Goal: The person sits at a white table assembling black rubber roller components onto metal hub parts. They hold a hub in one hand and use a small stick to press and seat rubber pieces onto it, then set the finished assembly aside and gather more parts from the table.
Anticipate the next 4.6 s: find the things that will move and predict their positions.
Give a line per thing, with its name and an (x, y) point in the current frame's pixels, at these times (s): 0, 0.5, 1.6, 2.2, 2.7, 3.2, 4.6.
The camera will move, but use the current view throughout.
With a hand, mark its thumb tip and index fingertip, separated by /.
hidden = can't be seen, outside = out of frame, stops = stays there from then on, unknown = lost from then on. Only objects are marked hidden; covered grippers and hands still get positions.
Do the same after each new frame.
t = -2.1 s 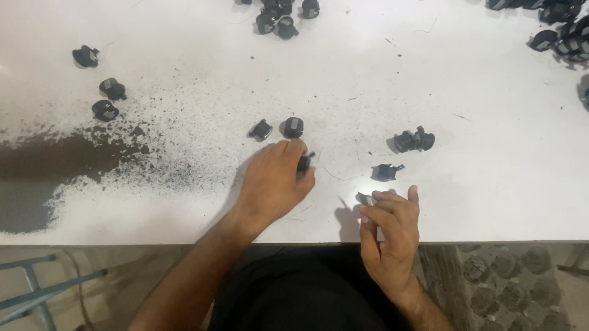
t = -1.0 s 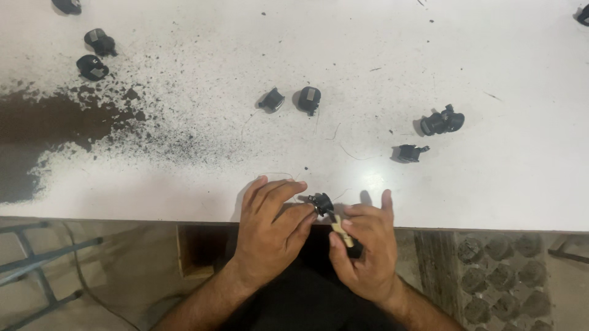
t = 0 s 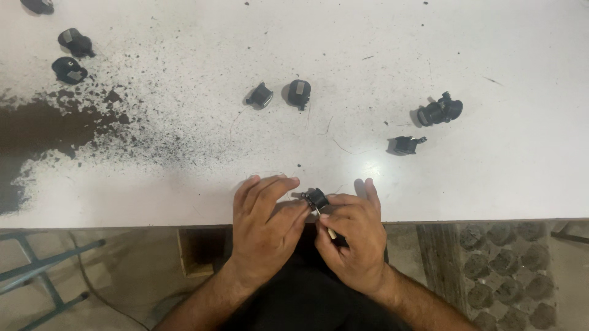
small blade tool with taped handle: (332, 233) (328, 232) (335, 185) (336, 186) (339, 237) (344, 229) (345, 180)
small black roller piece: (316, 199) (313, 197) (314, 199) (316, 202) (326, 207) (331, 203) (428, 54)
small black roller piece: (260, 95) (260, 95) (260, 95) (260, 95) (260, 95) (260, 95) (324, 181)
left hand: (307, 210)/(305, 204) (303, 212)/(304, 203) (295, 209)/(292, 200) (298, 209)/(292, 205) (313, 219)/(305, 216) (320, 219)/(313, 217) (317, 206)/(312, 188)
right hand: (321, 224)/(325, 219) (320, 224)/(323, 222) (318, 215)/(327, 195) (322, 219)/(331, 196) (329, 235)/(336, 231) (333, 223)/(340, 216) (338, 213)/(336, 187)

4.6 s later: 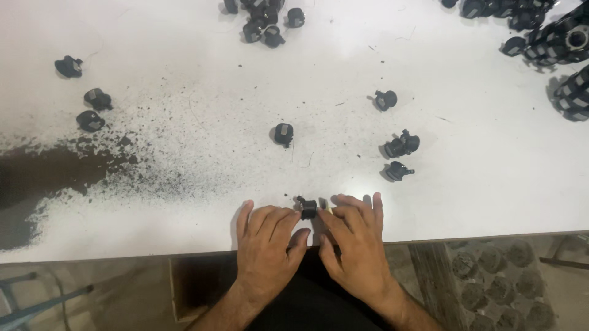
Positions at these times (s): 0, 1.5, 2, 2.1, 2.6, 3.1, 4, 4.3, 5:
small blade tool with taped handle: (328, 208) (324, 206) (324, 206) (325, 204) (324, 250) (323, 251) (319, 251) (322, 248) (326, 237)
small black roller piece: (308, 209) (310, 220) (310, 222) (309, 220) (309, 220) (309, 220) (307, 221) (307, 220) (306, 216)
left hand: (305, 233)/(299, 216) (300, 235)/(292, 233) (277, 236)/(267, 235) (281, 238)/(267, 230) (299, 237)/(297, 228) (302, 237)/(299, 235) (296, 235)/(299, 234) (295, 233)/(300, 227) (296, 228)/(299, 226)
right hand: (324, 239)/(320, 214) (304, 238)/(317, 214) (305, 236)/(317, 215) (305, 240)/(318, 214) (316, 245)/(321, 238) (312, 245)/(317, 237) (314, 247)/(314, 241) (312, 244)/(313, 238) (317, 236)/(320, 226)

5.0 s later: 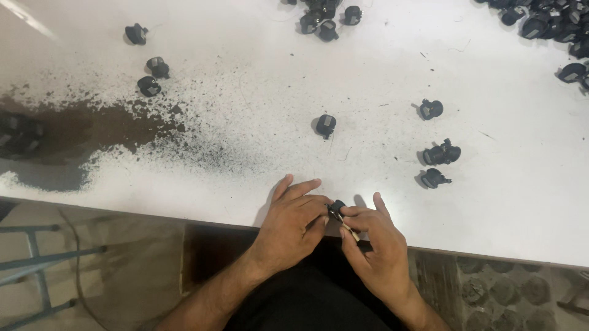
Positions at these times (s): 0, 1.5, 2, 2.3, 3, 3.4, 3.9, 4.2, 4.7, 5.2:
small blade tool with taped handle: (352, 234) (347, 205) (345, 207) (341, 208) (343, 252) (345, 252) (378, 228) (382, 202) (353, 203) (357, 213)
small black roller piece: (336, 210) (333, 215) (331, 218) (330, 220) (336, 220) (335, 220) (364, 199) (420, 158) stops
small black roller piece: (326, 125) (326, 125) (326, 125) (326, 125) (326, 125) (326, 125) (326, 125) (325, 126) (337, 213) (338, 220)
left hand: (322, 221)/(326, 219) (312, 223)/(312, 216) (308, 223)/(310, 214) (317, 229)/(319, 222) (319, 230)/(314, 228) (322, 230)/(316, 227) (321, 209)/(319, 199) (330, 134)/(312, 125) (329, 207)/(328, 188) (320, 232)/(323, 223)
right hand: (343, 231)/(348, 221) (329, 233)/(341, 213) (325, 237)/(336, 216) (323, 239)/(332, 219) (333, 248)/(342, 242) (336, 247)/(341, 240) (364, 219)/(373, 214) (381, 218)/(377, 211) (332, 231)/(344, 211) (334, 234)/(349, 221)

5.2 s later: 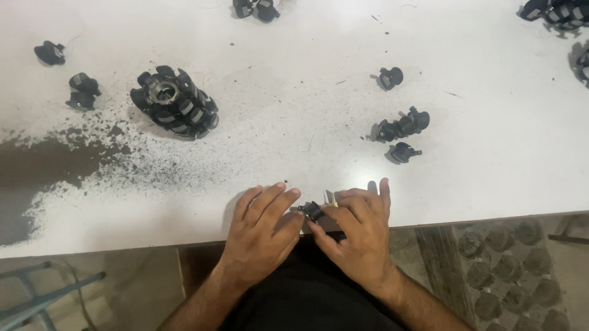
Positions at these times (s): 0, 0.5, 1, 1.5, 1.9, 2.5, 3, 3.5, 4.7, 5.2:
small blade tool with taped handle: (332, 199) (330, 239) (327, 243) (321, 243) (320, 237) (326, 193) (323, 200) (324, 204) (325, 199) (329, 237)
left hand: (297, 226)/(299, 217) (306, 230)/(304, 221) (308, 230)/(306, 226) (302, 228)/(301, 225) (297, 233)/(300, 226) (301, 222)/(305, 209) (287, 224)/(285, 205) (291, 225)/(288, 220) (291, 227)/(293, 215) (301, 224)/(299, 217)
right hand: (313, 225)/(325, 209) (321, 235)/(326, 230) (317, 238)/(324, 235) (317, 247)/(321, 245) (317, 239)/(319, 237) (314, 228)/(319, 204) (310, 233)/(316, 212) (309, 235)/(317, 216) (316, 234)/(319, 212) (324, 246)/(330, 233)

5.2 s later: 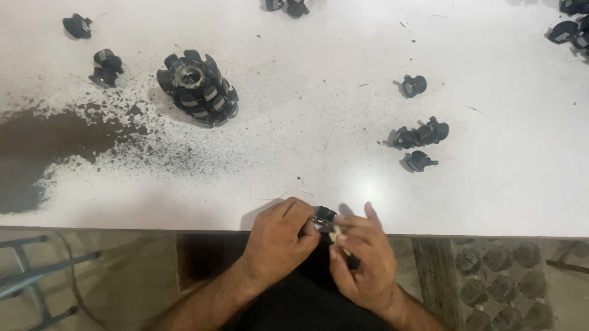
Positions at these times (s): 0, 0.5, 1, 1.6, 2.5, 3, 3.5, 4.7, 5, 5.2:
small blade tool with taped handle: (337, 238) (337, 246) (366, 217) (429, 41) (354, 185) (367, 189) (361, 213) (351, 235) stops
small black roller piece: (414, 85) (414, 85) (414, 85) (437, 23) hidden hidden hidden hidden hidden hidden
small black roller piece: (324, 216) (325, 213) (349, 184) hidden hidden hidden hidden hidden hidden hidden
small black roller piece: (420, 162) (420, 162) (420, 162) (497, 62) hidden hidden hidden hidden hidden hidden
metal hub ringed with black rollers: (190, 78) (190, 78) (190, 78) (190, 78) (226, 142) (263, 181) (331, 203) stops
metal hub ringed with black rollers: (202, 97) (202, 97) (202, 97) (202, 97) (238, 154) (235, 141) stops
metal hub ringed with black rollers: (214, 109) (214, 109) (214, 109) (214, 109) (244, 163) (236, 150) stops
left hand: (309, 222)/(308, 216) (313, 224)/(310, 223) (325, 211)/(326, 203) (184, 194)/(176, 180) (254, 178)/(250, 104) (282, 211)/(274, 127) (334, 230)/(340, 206) (324, 218)/(323, 205) (326, 221)/(323, 210) (331, 218)/(327, 208)
right hand: (330, 247)/(340, 235) (328, 242)/(332, 232) (353, 209)/(360, 197) (428, 46)/(434, 39) (354, 191)/(354, 192) (368, 199)/(378, 188) (358, 219)/(370, 207) (339, 231)/(349, 224) (339, 229)/(347, 220) (339, 228)/(346, 218)

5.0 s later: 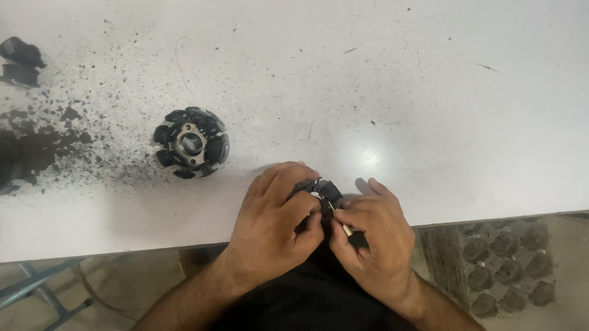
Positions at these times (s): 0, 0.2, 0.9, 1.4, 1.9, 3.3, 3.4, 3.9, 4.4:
small blade tool with taped handle: (345, 228) (347, 226) (351, 227) (352, 211) (347, 208) (338, 217) (340, 218) (340, 219) (330, 200)
left hand: (317, 215)/(313, 204) (323, 210)/(317, 201) (318, 203)/(315, 192) (310, 200)/(306, 182) (303, 195)/(305, 183) (302, 193)/(300, 183) (303, 192)/(301, 182) (299, 200)/(294, 192) (299, 201)/(294, 193)
right hand: (333, 220)/(341, 212) (333, 219)/(340, 210) (335, 217)/(343, 210) (342, 206)/(351, 202) (334, 203)/(345, 195) (323, 213)/(332, 205) (324, 212)/(333, 205) (328, 212)/(334, 208) (328, 205)/(329, 200)

